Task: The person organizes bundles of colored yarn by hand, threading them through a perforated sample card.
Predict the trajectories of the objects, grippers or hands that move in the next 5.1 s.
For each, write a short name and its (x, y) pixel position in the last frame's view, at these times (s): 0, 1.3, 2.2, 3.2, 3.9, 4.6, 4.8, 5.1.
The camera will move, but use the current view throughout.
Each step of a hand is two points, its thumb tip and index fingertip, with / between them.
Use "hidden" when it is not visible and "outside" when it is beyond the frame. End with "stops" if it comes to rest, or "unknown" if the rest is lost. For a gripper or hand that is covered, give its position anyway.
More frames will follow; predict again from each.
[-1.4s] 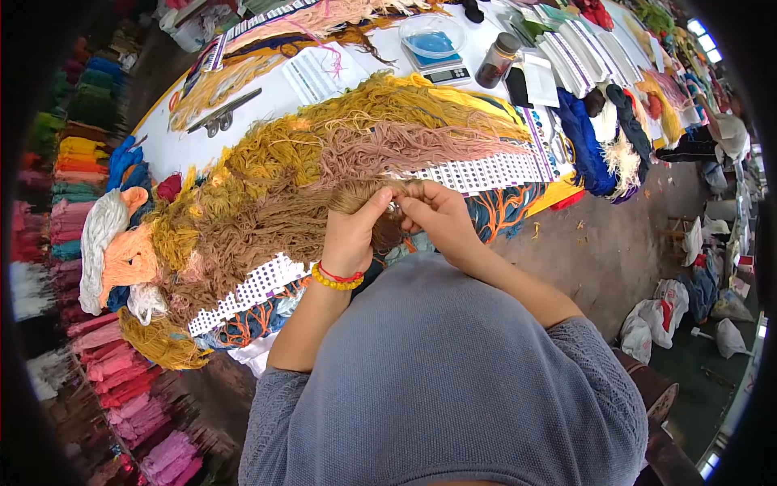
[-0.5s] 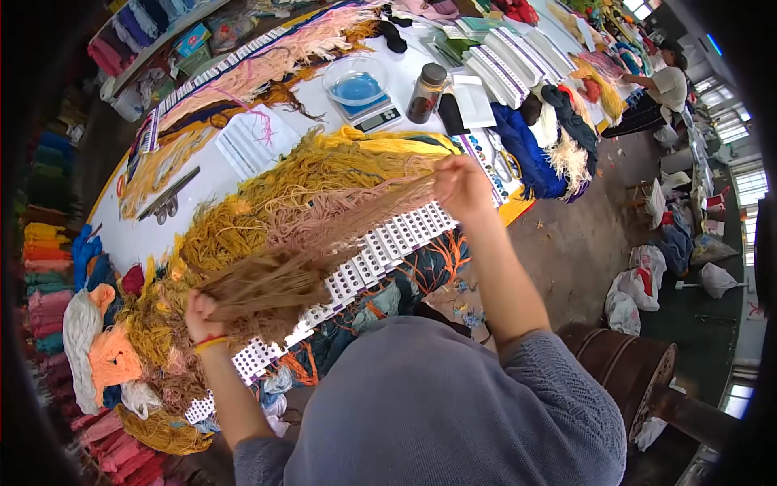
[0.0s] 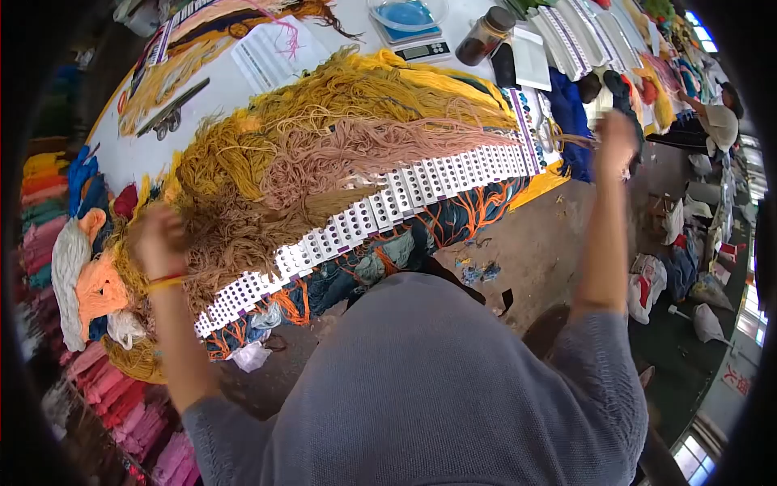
large brown yarn bundle: (218, 231) (302, 192) (295, 195) (290, 197) (250, 200) (380, 222) (389, 223) (392, 229)
thin bunch of brown yarn strands: (573, 141) (466, 155) (452, 162) (380, 185) (365, 191) hidden hidden hidden
left hand: (158, 206)/(165, 205) (391, 179)/(387, 186) (383, 185)/(378, 189) (343, 191)/(350, 196) (339, 168)/(343, 168) (462, 184)/(472, 177) (478, 201)/(475, 181) (480, 210)/(473, 189)
right hand: (598, 121)/(597, 118) (400, 177)/(406, 166) (404, 184)/(407, 172) (393, 189)/(398, 168) (398, 191)/(395, 180) (480, 204)/(472, 203) (484, 210)/(476, 212) (489, 213)/(482, 218)

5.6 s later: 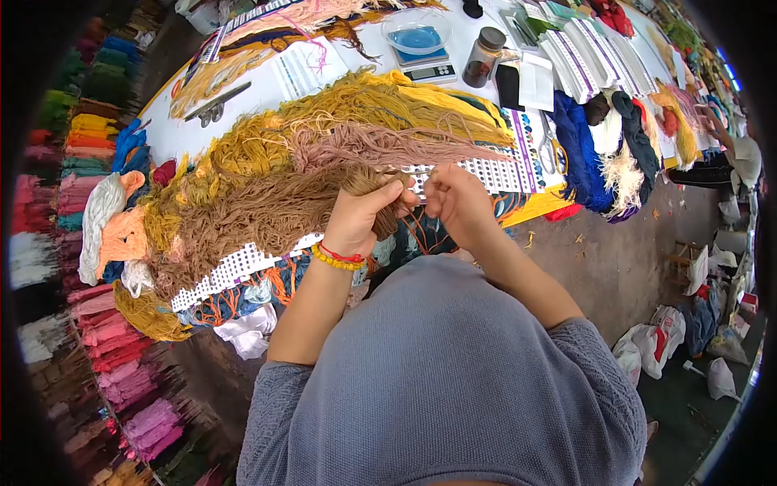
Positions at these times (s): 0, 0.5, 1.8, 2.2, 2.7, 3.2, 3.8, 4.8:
large brown yarn bundle: (328, 192) (325, 191) (327, 186) (323, 192) (319, 194) (312, 194) (318, 190) (286, 191)
thin bunch of brown yarn strands: hidden hidden hidden hidden (413, 179) (409, 175) (404, 177) (403, 131)
left hand: (397, 182)/(406, 178) (378, 169)/(404, 170) (365, 155)/(403, 158) (366, 163)/(403, 165) (382, 184)/(382, 164) (375, 185)/(378, 166) (383, 185)/(381, 158) (246, 173)/(246, 184)
right hand: (440, 168)/(433, 173) (397, 189)/(392, 180) (406, 174)/(398, 172) (395, 195)/(394, 198) (395, 193)/(395, 192) (396, 185)/(394, 184) (390, 189)/(392, 191) (465, 99)/(464, 105)

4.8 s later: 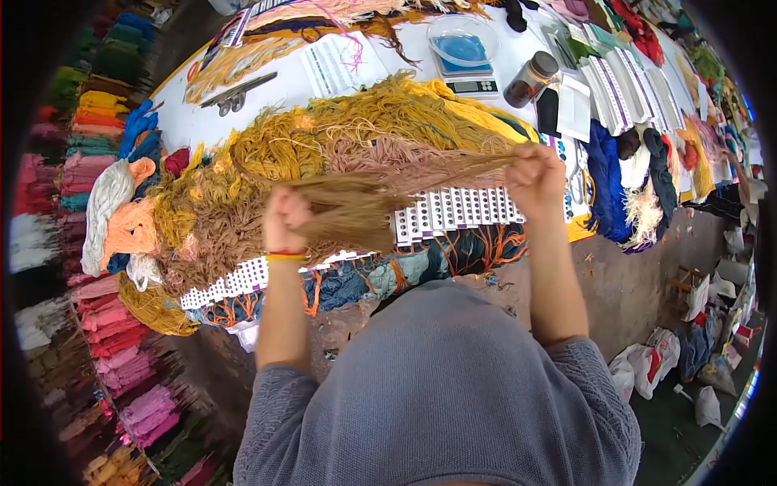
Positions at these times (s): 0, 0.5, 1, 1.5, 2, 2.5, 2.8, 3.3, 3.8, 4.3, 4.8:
large brown yarn bundle: (328, 213) (259, 215) (337, 195) (345, 198) (349, 195) (359, 190) (355, 195) (263, 208) (394, 201) (369, 210) (320, 220)
thin bunch of brown yarn strands: (467, 169) (607, 191) (498, 183) (502, 185) (499, 184) (499, 187) (494, 184) (353, 198) hidden hidden hidden
left hand: (283, 188)/(283, 201) (197, 190)/(197, 183) (432, 199)/(433, 202) (434, 199)/(434, 203) (427, 203)/(420, 209) (428, 191)/(436, 192) (424, 195)/(432, 197) (205, 189)/(212, 195) (456, 169)/(484, 175) (447, 199)/(450, 182) (391, 201)/(405, 206)
right hand: (535, 147)/(534, 154) (648, 181)/(645, 178) (442, 199)/(445, 196) (443, 200)/(448, 197) (447, 203)/(451, 196) (449, 203)/(452, 199) (434, 205)/(441, 190) (433, 210)/(440, 191) (491, 192)/(484, 191) (457, 213)/(456, 211) (425, 223)/(423, 221)

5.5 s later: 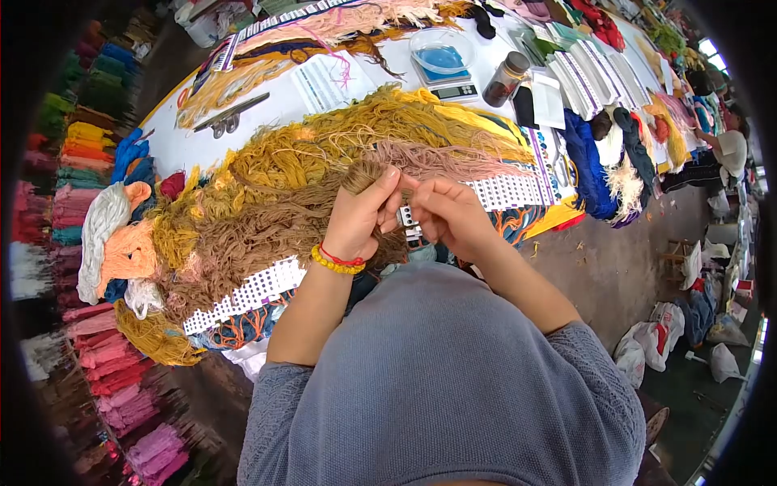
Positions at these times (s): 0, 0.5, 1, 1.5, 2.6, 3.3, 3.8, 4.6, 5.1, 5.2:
large brown yarn bundle: (330, 197) (346, 188) (353, 187) (350, 190) (336, 195) (352, 197) (353, 198) (353, 196) (349, 193) (346, 194)
left hand: (392, 170)/(412, 185) (402, 156)/(430, 159) (415, 163)/(428, 161) (418, 171)/(429, 168) (380, 166)/(404, 172) (395, 166)/(440, 171) (402, 169)/(443, 172) (394, 165)/(445, 175) (404, 176)/(425, 175) (410, 180)/(419, 182)
right hand: (423, 194)/(416, 201) (422, 178)/(417, 174) (431, 176)/(430, 181) (424, 182)/(422, 185) (446, 187)/(451, 186) (420, 202)/(416, 199) (416, 200)/(415, 203) (414, 206)/(415, 204) (422, 195)/(425, 195) (425, 195)/(425, 198)

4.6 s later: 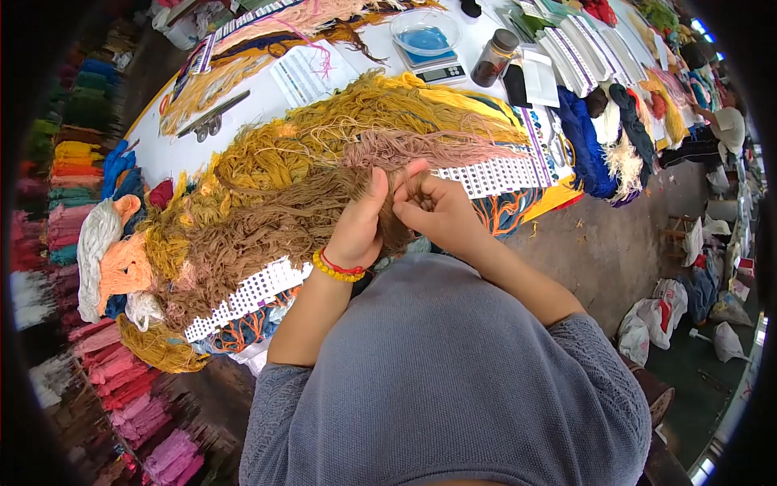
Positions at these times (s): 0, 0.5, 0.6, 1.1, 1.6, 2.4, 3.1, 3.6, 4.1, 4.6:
large brown yarn bundle: (330, 200) (326, 197) (323, 199) (313, 203) (268, 225) (307, 197) (231, 238) (336, 178) stops
thin bunch of brown yarn strands: (420, 186) (421, 176) (420, 178) (423, 177) (423, 166) (417, 179) (567, 154) (506, 145) (501, 150) (499, 155)
left hand: (371, 164)/(429, 170) (383, 175)/(406, 171) (390, 179)/(400, 180) (396, 187)/(397, 184) (331, 187)/(338, 198) (371, 174)/(376, 188) (130, 230)/(138, 227) (428, 180)/(429, 184) (436, 181)/(439, 182) (419, 190)/(418, 192)
right hand: (398, 205)/(399, 202) (406, 192)/(409, 192) (408, 193)/(408, 196) (410, 189)/(411, 195) (482, 139)/(494, 156) (433, 192)/(432, 185) (663, 141)/(657, 139) (450, 170)/(449, 171) (441, 184)/(448, 176) (445, 181)/(451, 172)

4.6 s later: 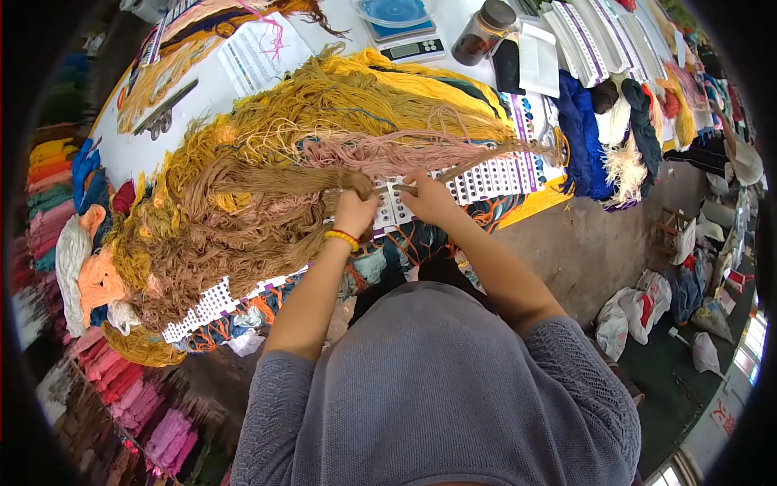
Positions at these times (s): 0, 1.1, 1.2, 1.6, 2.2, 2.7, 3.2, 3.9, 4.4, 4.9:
large brown yarn bundle: (279, 194) (272, 198) (265, 203) (200, 239) (141, 292) (126, 351) (239, 272) (468, 267) (449, 265) (368, 274)
thin bunch of brown yarn strands: (474, 162) (368, 195) (343, 202) (300, 204) hidden hidden hidden hidden hidden hidden
left hand: (374, 200)/(373, 201) (326, 198)/(332, 210) (282, 205)/(281, 216) (136, 213)/(144, 213) (47, 339)/(54, 335) (44, 347)/(48, 344) (233, 225)/(320, 205) (540, 226)/(556, 214) (516, 232)/(522, 219) (460, 260)/(449, 209)
right hand: (403, 194)/(411, 181) (387, 205)/(396, 182) (388, 206)/(396, 183) (385, 203)/(393, 183) (270, 211)/(250, 206) (235, 220)/(220, 202) (341, 245)/(336, 232) (553, 227)/(545, 230) (527, 255)/(519, 245) (468, 278)/(464, 278)

